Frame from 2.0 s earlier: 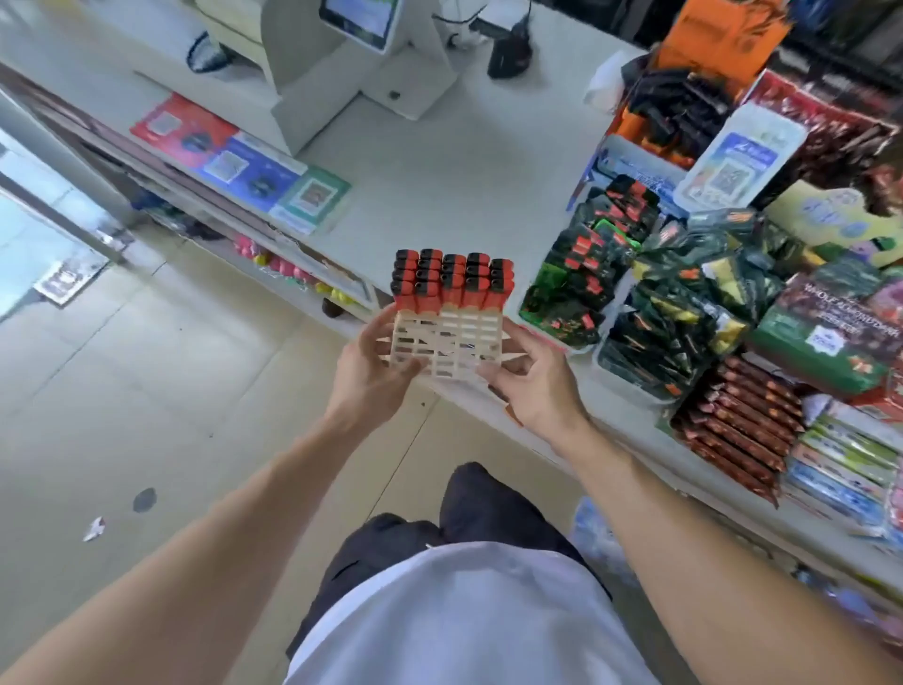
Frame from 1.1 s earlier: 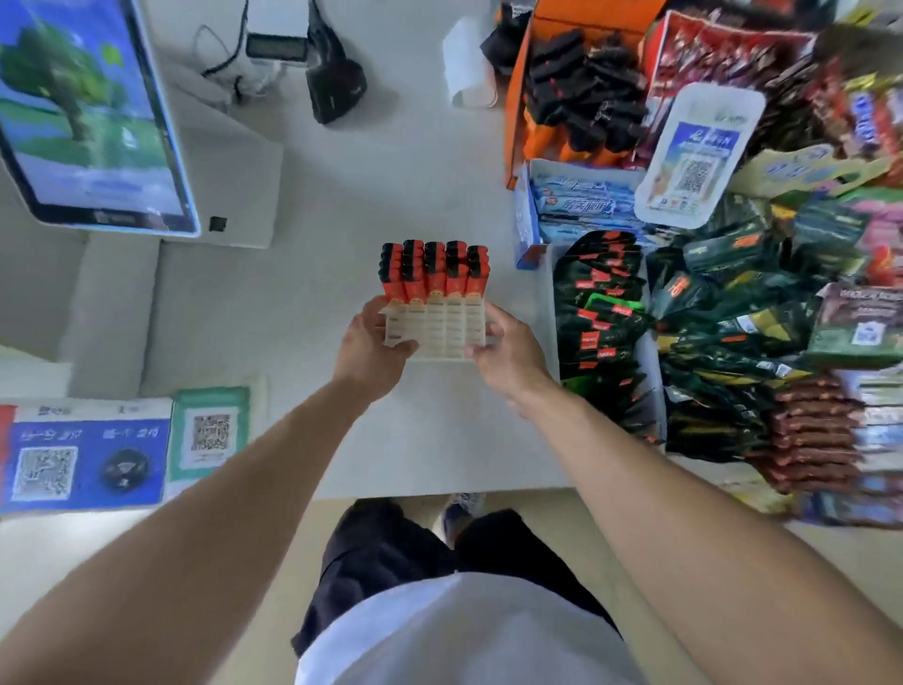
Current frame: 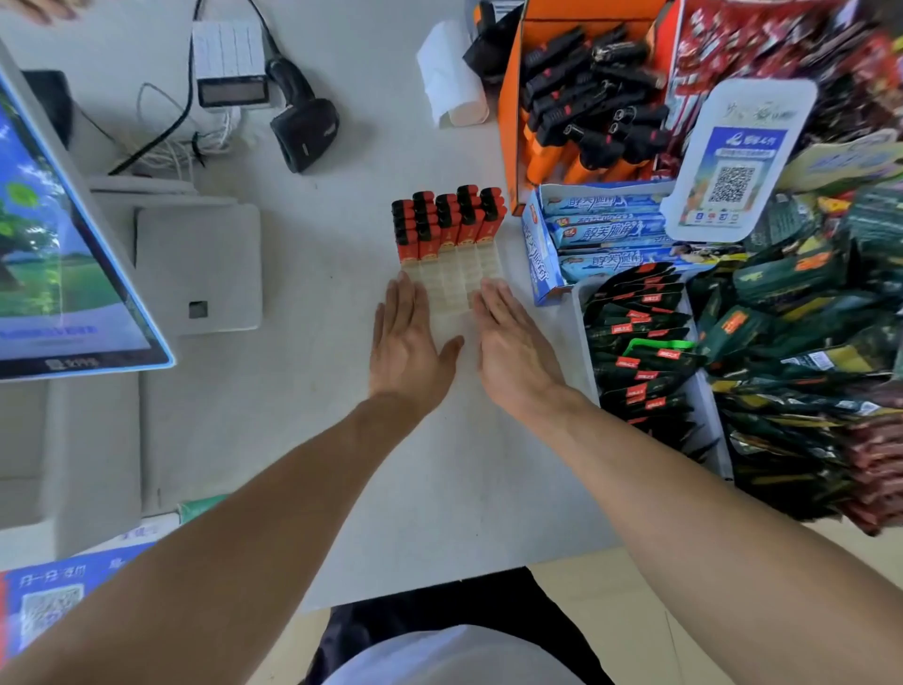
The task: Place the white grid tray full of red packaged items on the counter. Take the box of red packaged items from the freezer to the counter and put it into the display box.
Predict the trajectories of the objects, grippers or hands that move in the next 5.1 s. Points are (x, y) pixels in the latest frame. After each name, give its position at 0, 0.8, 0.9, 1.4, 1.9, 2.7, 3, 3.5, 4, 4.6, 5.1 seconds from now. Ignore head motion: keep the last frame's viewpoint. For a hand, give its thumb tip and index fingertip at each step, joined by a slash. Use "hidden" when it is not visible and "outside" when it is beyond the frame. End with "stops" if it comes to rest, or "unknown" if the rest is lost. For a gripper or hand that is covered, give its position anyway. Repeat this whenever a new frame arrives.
white grid tray of red lighters: (451, 249) (461, 174) (461, 171) (460, 153) (461, 150) (465, 151) (465, 151) hidden hidden hidden hidden
left hand: (457, 336)/(411, 281) (450, 279)/(417, 220) (452, 277)/(417, 218) (462, 255)/(418, 200) (456, 249)/(419, 193) (502, 260)/(477, 213) (716, 284)/(700, 223) outside outside outside outside
right hand: (493, 338)/(483, 285) (489, 287)/(496, 227) (490, 284)/(498, 222) (479, 262)/(497, 207) (486, 256)/(497, 200) (512, 287)/(532, 253) (752, 362)/(792, 306) outside outside outside outside

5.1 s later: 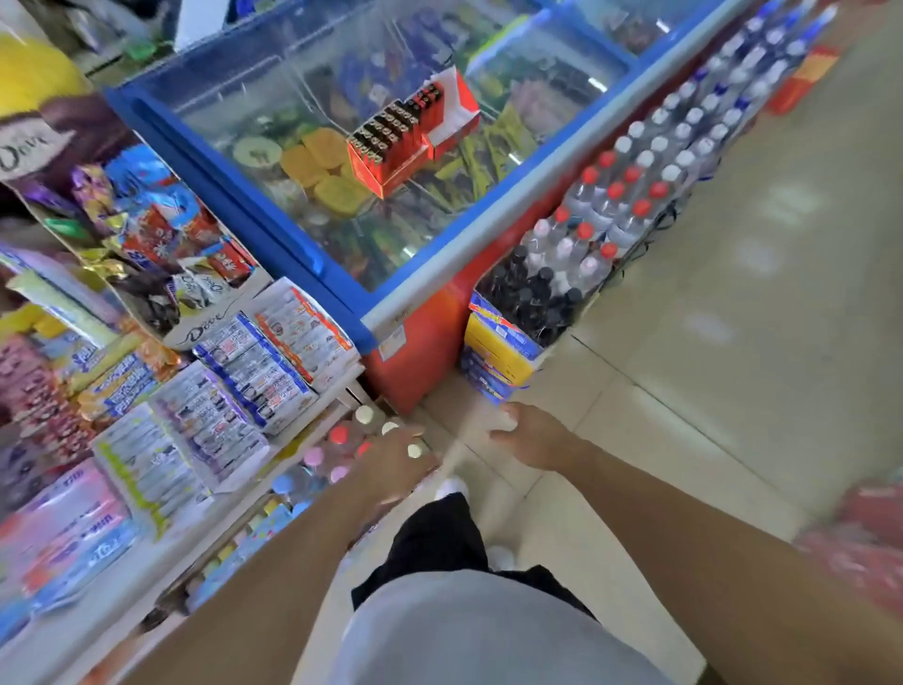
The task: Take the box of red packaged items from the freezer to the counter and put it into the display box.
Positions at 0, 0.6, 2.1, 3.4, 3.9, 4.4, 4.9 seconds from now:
full box of gold-topped red lighters: (387, 150) (387, 150) (385, 162) (422, 187) (488, 301) (385, 558) outside
left hand: (439, 454)/(429, 448) (460, 307)/(440, 294) (380, 199)/(350, 177) (423, 221)/(372, 192) (500, 336)/(456, 300) (417, 578)/(343, 576) outside
right hand: (487, 432)/(505, 404) (533, 355)/(535, 339) (429, 189)/(434, 180) (445, 213)/(438, 177) (525, 332)/(504, 298) (436, 560)/(396, 497) outside

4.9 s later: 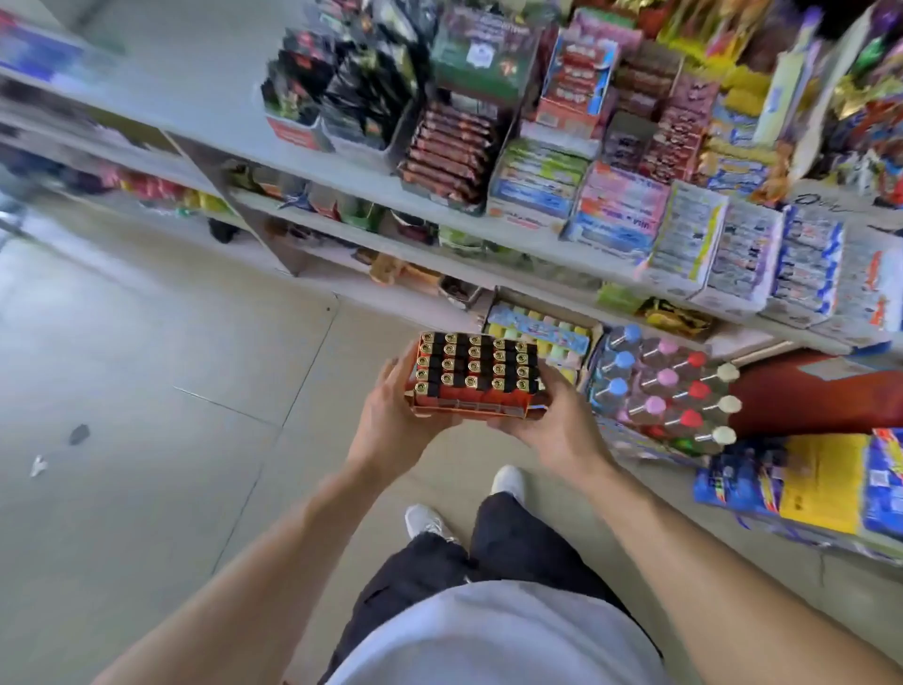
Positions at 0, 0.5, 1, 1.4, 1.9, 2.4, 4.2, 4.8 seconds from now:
full box of gold-topped red lighters: (477, 376) (342, 179) outside outside outside outside outside outside
left hand: (469, 414)/(442, 346) (340, 222)/(314, 163) (302, 3)/outside outside outside outside outside outside
right hand: (491, 424)/(508, 366) (357, 222)/(375, 169) (322, 7)/outside outside outside outside outside outside

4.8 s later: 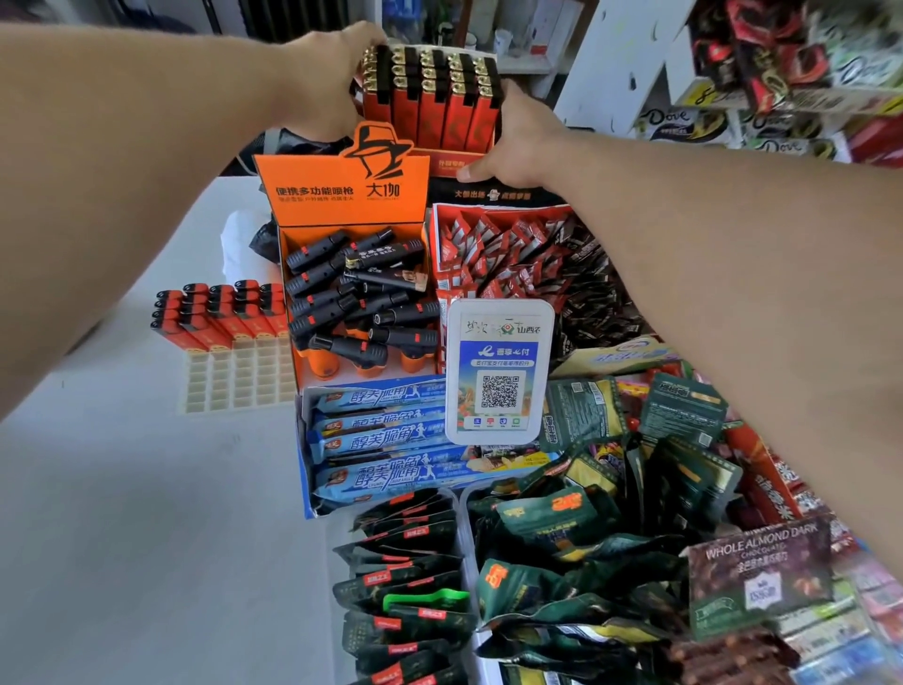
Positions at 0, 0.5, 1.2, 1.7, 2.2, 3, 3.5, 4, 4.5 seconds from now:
right hand: (455, 178)/(488, 96) (475, 177)/(476, 156) (785, 383)/(806, 324) outside outside outside outside outside outside

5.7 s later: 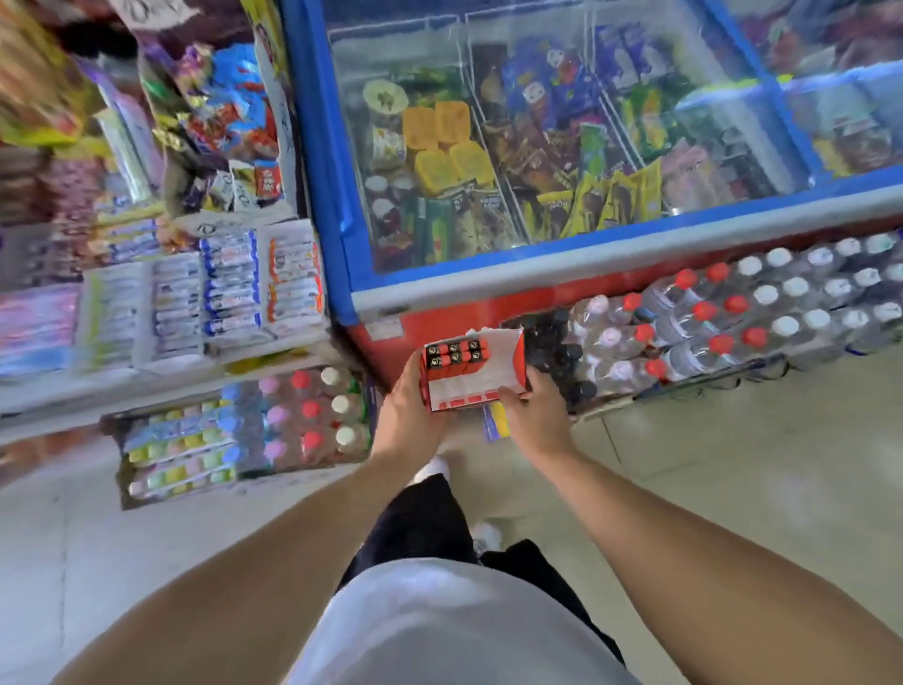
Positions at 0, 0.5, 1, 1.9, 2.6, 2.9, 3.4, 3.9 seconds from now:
mostly empty red and white lighter box: (474, 369) (245, 452) outside outside outside outside outside outside
left hand: (456, 400)/(445, 353) (240, 496)/(193, 444) outside outside outside outside outside outside
right hand: (504, 391)/(503, 376) (287, 467)/(295, 440) outside outside outside outside outside outside

